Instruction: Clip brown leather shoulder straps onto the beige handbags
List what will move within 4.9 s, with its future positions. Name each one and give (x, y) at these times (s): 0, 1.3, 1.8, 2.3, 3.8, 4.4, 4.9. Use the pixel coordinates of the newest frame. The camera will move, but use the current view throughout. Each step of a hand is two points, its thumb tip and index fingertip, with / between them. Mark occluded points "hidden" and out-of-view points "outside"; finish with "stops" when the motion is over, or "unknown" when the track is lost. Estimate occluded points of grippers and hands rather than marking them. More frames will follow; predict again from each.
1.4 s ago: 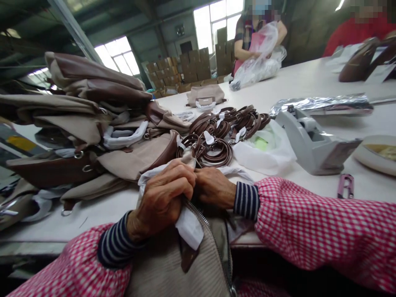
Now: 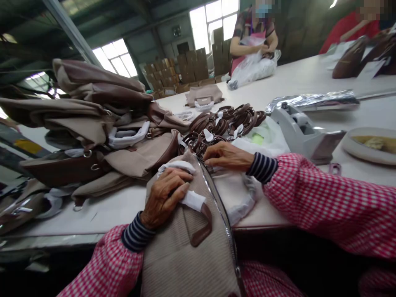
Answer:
beige handbag with brown trim: (186, 235) (180, 198) (183, 181) (186, 87) (194, 90) stops
beige handbag with brown trim: (146, 155) (146, 155) (146, 155) (149, 158) hidden (187, 224) (180, 219)
left hand: (185, 184)/(187, 191) (155, 202)/(146, 184) (142, 182)/(139, 172) (168, 163)/(171, 154) (123, 156)/(133, 154) unknown
right hand: (206, 164)/(204, 166) (228, 197)/(221, 184) (198, 179)/(194, 186) (181, 87)/(184, 89) unknown

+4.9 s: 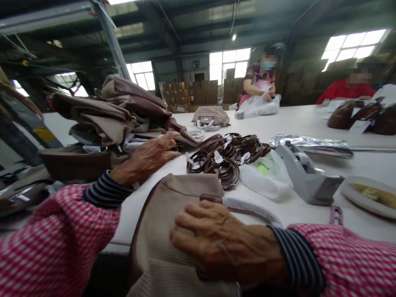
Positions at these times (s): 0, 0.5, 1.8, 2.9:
beige handbag with brown trim: (183, 239) (181, 232) (191, 230) (187, 227)
left hand: (180, 158)/(180, 141) (184, 167)/(181, 173) (225, 165)/(219, 156) (206, 156)/(203, 163)
right hand: (184, 257)/(181, 246) (259, 206)/(254, 206) (202, 212)/(205, 217) (211, 171)/(208, 172)

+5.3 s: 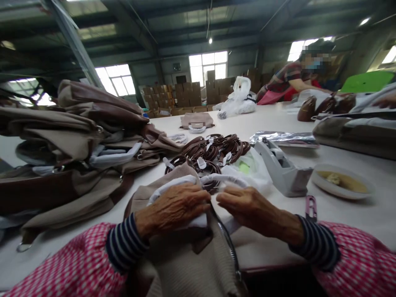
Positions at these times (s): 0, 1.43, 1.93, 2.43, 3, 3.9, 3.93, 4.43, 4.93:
beige handbag with brown trim: (186, 239) (196, 228) (184, 229) (170, 231) (172, 236) (174, 237) (174, 237) (172, 233) (175, 231)
right hand: (224, 204)/(225, 214) (234, 206)/(225, 205) (206, 220)/(198, 215) (201, 219)/(201, 216) (205, 200)/(199, 188) (198, 204)/(198, 210) (198, 205)/(199, 211) (202, 212)/(198, 212) (221, 222)/(215, 230)

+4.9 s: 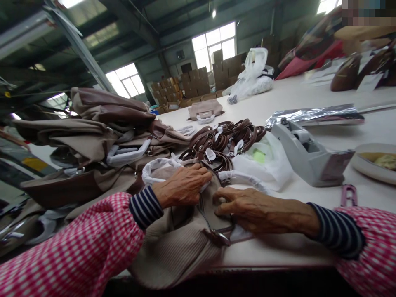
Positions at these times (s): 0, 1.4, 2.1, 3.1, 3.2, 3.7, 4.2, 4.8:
beige handbag with brown trim: (186, 224) (197, 233) (197, 234) (191, 231) (190, 231) (197, 216) (193, 208) (193, 204)
left hand: (196, 190)/(206, 185) (213, 206)/(199, 205) (213, 223)/(200, 208) (212, 210)/(209, 198) (212, 210)/(209, 198) (211, 211)/(213, 202) (210, 207)/(205, 207) (207, 205)/(203, 205)
right hand: (233, 216)/(227, 224) (232, 196)/(233, 202) (202, 177)/(203, 180) (225, 209)/(223, 211) (225, 210)/(222, 211) (226, 191)/(227, 195) (262, 160)/(260, 160) (269, 163)/(261, 160)

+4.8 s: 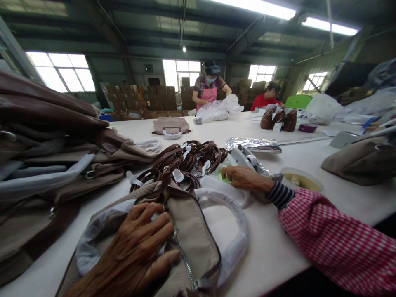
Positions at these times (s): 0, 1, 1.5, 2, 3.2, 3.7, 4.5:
beige handbag with brown trim: (155, 247) (154, 254) (154, 270) outside outside outside (145, 286)
small light green tag: hidden (223, 177) (224, 163) (174, 213) hidden hidden hidden
left hand: (174, 245)/(169, 245) (173, 249)/(169, 247) (177, 253)/(170, 244) (185, 254)/(172, 238) (165, 271)/(154, 255) (167, 273)/(151, 258) (159, 228)/(170, 223)
right hand: (232, 183)/(225, 180) (226, 178)/(230, 178) (221, 163)/(225, 169) (174, 218)/(174, 220) (178, 244)/(172, 238) (171, 225)/(174, 230) (177, 222)/(175, 223)

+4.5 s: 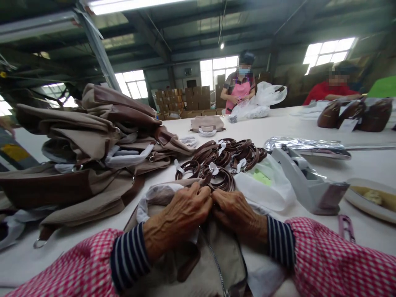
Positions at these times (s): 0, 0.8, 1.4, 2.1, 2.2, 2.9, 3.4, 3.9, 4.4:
beige handbag with brown trim: (189, 243) (188, 240) (183, 232) (180, 228) (180, 229) (180, 238) (179, 237) (177, 242) (180, 245)
left hand: (200, 205)/(208, 205) (202, 197)/(201, 202) (197, 199)/(199, 204) (199, 199)/(201, 204) (199, 199)/(201, 205) (198, 198)/(199, 204) (196, 196)/(198, 201) (196, 195)/(195, 199) (196, 193)/(195, 197)
right hand: (213, 206)/(212, 206) (218, 178)/(217, 181) (270, 200)/(255, 178) (259, 175)/(252, 173) (253, 175)/(246, 173) (277, 215)/(266, 213) (284, 134)/(281, 131) (252, 174)/(258, 179) (246, 177)/(259, 183)

